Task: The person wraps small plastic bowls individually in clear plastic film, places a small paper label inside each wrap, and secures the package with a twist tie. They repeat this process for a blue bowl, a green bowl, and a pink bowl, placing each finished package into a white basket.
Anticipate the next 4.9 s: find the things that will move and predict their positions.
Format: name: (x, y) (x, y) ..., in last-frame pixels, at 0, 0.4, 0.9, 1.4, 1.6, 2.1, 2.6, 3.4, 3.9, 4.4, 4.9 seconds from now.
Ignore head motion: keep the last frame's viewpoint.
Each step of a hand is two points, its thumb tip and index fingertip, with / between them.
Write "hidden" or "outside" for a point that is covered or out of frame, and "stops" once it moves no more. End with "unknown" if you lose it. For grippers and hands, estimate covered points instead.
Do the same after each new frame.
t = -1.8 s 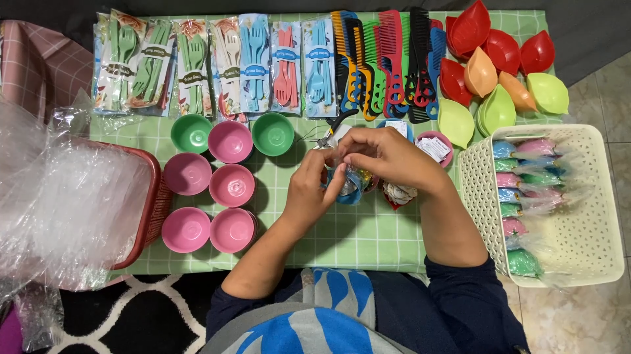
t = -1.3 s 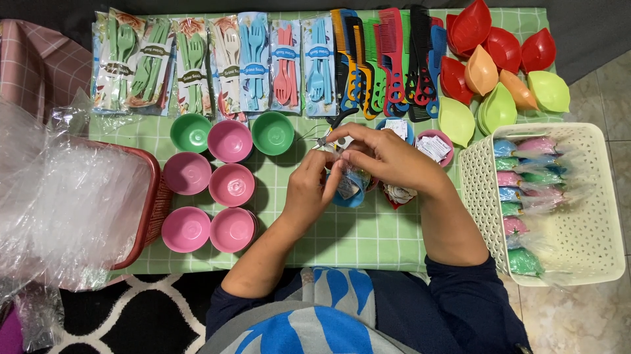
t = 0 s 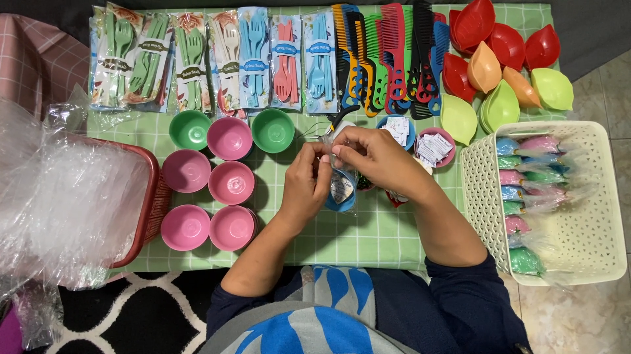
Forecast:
blue bowl in clear plastic wrap: (340, 191) (339, 196) (339, 180) (325, 176) (324, 175) (325, 170) (326, 174) (317, 170) (319, 165) (325, 166) (339, 197)
left hand: (326, 157)/(330, 155) (339, 162)/(332, 159) (319, 154)/(318, 157) (310, 149)/(311, 152) (308, 147)/(312, 149) (315, 153)/(317, 152) (316, 153)/(315, 158) (306, 148)/(313, 154) (302, 153)/(317, 153) (318, 160)/(327, 161) (334, 171)/(344, 165)
right hand: (340, 151)/(335, 156) (342, 148)/(333, 149) (336, 160)/(333, 158) (323, 160)/(322, 157) (320, 158)/(317, 158) (325, 149)/(317, 147) (328, 149)/(321, 127) (320, 155)/(315, 154) (325, 150)/(312, 134) (336, 154)/(329, 157) (342, 161)/(340, 162)

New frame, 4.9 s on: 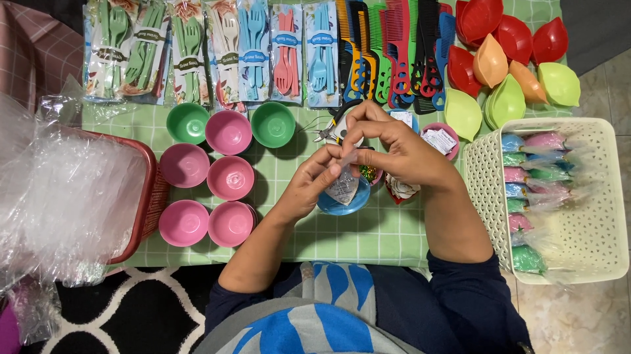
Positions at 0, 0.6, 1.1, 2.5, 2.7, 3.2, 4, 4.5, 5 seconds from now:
blue bowl in clear plastic wrap: (343, 193) (339, 187) (329, 174) (337, 187) (338, 187) (340, 189) (342, 191) (343, 190) (348, 183)
left hand: (339, 167)/(349, 160) (335, 160)/(343, 169) (325, 149)/(334, 159) (352, 165)/(355, 174) (353, 166)/(355, 176) (355, 171)/(357, 181) (356, 167)/(359, 177) (357, 170)/(360, 179) (365, 181)/(364, 182)
right hand: (347, 156)/(345, 157) (342, 144)/(338, 144) (369, 166)/(369, 166) (384, 155)/(381, 158) (377, 159)/(376, 161) (386, 152)/(383, 156) (380, 158)/(376, 160) (376, 160)/(372, 169) (370, 172)/(370, 175)

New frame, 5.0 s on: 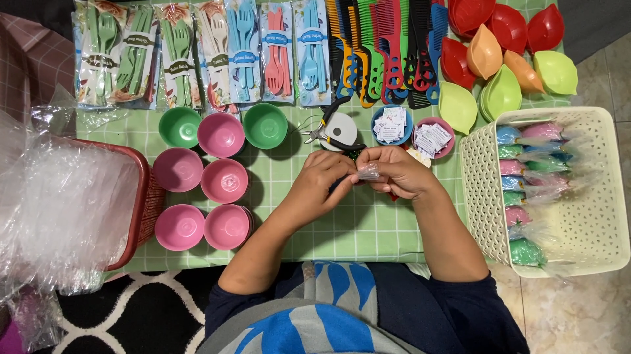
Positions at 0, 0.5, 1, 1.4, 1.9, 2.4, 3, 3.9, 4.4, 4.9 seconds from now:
blue bowl in clear plastic wrap: (340, 180) (344, 175) (347, 171) (328, 170) (348, 184) (335, 189) (333, 187) (339, 182) (354, 193) (363, 201)
left hand: (357, 177)/(356, 178) (348, 165)/(345, 166) (349, 167)/(347, 166) (342, 163)/(342, 161) (344, 164)/(348, 167) (342, 168)/(346, 175) (341, 168)/(347, 169) (339, 165)/(345, 164) (347, 178)/(347, 178) (349, 181)/(353, 173)
right hand: (362, 167)/(363, 171) (356, 163)/(354, 162) (364, 163)/(363, 161) (373, 161)/(375, 159) (360, 171)/(365, 166) (365, 162)/(370, 161) (363, 165)/(367, 164) (374, 177)/(377, 173) (353, 174)/(357, 170) (358, 168)/(354, 165)

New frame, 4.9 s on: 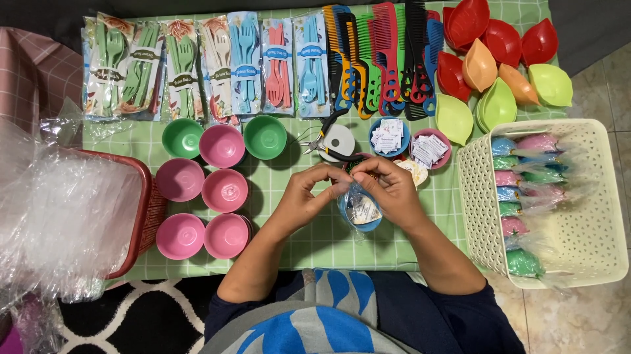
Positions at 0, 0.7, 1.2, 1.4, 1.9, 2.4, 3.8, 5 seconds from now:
blue bowl in clear plastic wrap: (361, 208) (342, 206) (342, 207) (342, 203) (341, 195) (349, 205) (352, 192) (350, 199)
left hand: (347, 188)/(351, 181) (339, 185)/(343, 179) (344, 180)/(336, 175) (343, 178)/(337, 169) (351, 176)/(347, 170) (361, 184)/(355, 177) (341, 171)/(335, 140) (351, 186)/(348, 167)
right hand: (357, 176)/(353, 173) (346, 188)/(342, 176) (345, 184)/(344, 183) (345, 180)/(344, 177) (347, 173)/(349, 171) (352, 172)/(357, 171) (353, 186)/(356, 168) (354, 181)/(352, 181)

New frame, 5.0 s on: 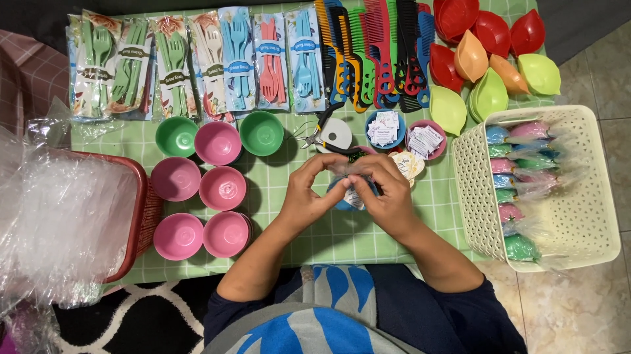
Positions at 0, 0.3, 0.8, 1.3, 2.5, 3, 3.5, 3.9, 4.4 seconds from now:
blue bowl in clear plastic wrap: (349, 193) (355, 196) (364, 212) (365, 193) outside (571, 202) (584, 203) (568, 204) (540, 198)
left hand: (350, 180)/(346, 160) (345, 174)/(347, 168) (338, 169)/(345, 175) (366, 213)/(366, 166) (357, 236)/(363, 177) (357, 230)/(366, 183) (361, 230)/(370, 186) stops
right hand: (352, 175)/(350, 175) (346, 177)/(353, 175) (349, 184)/(350, 184) (385, 180)/(382, 180) outside (595, 206)/(598, 206) (602, 213)/(609, 212) (584, 211)/(588, 211) (583, 233)/(594, 244)

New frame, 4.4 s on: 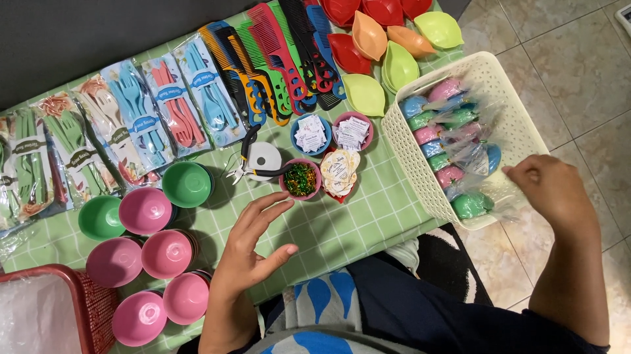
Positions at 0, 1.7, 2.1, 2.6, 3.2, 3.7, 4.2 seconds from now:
empty clear plastic bag: hidden hidden hidden hidden outside (79, 298) (125, 248)
small green plastic bowl: (185, 184) (185, 184) (185, 184) (185, 184) (185, 184) (185, 179) (204, 140)
left hand: (298, 250)/(293, 206) (295, 249)/(289, 207) (243, 274)/(228, 245) outside outside (82, 298)/(81, 288) (110, 251)/(108, 229)

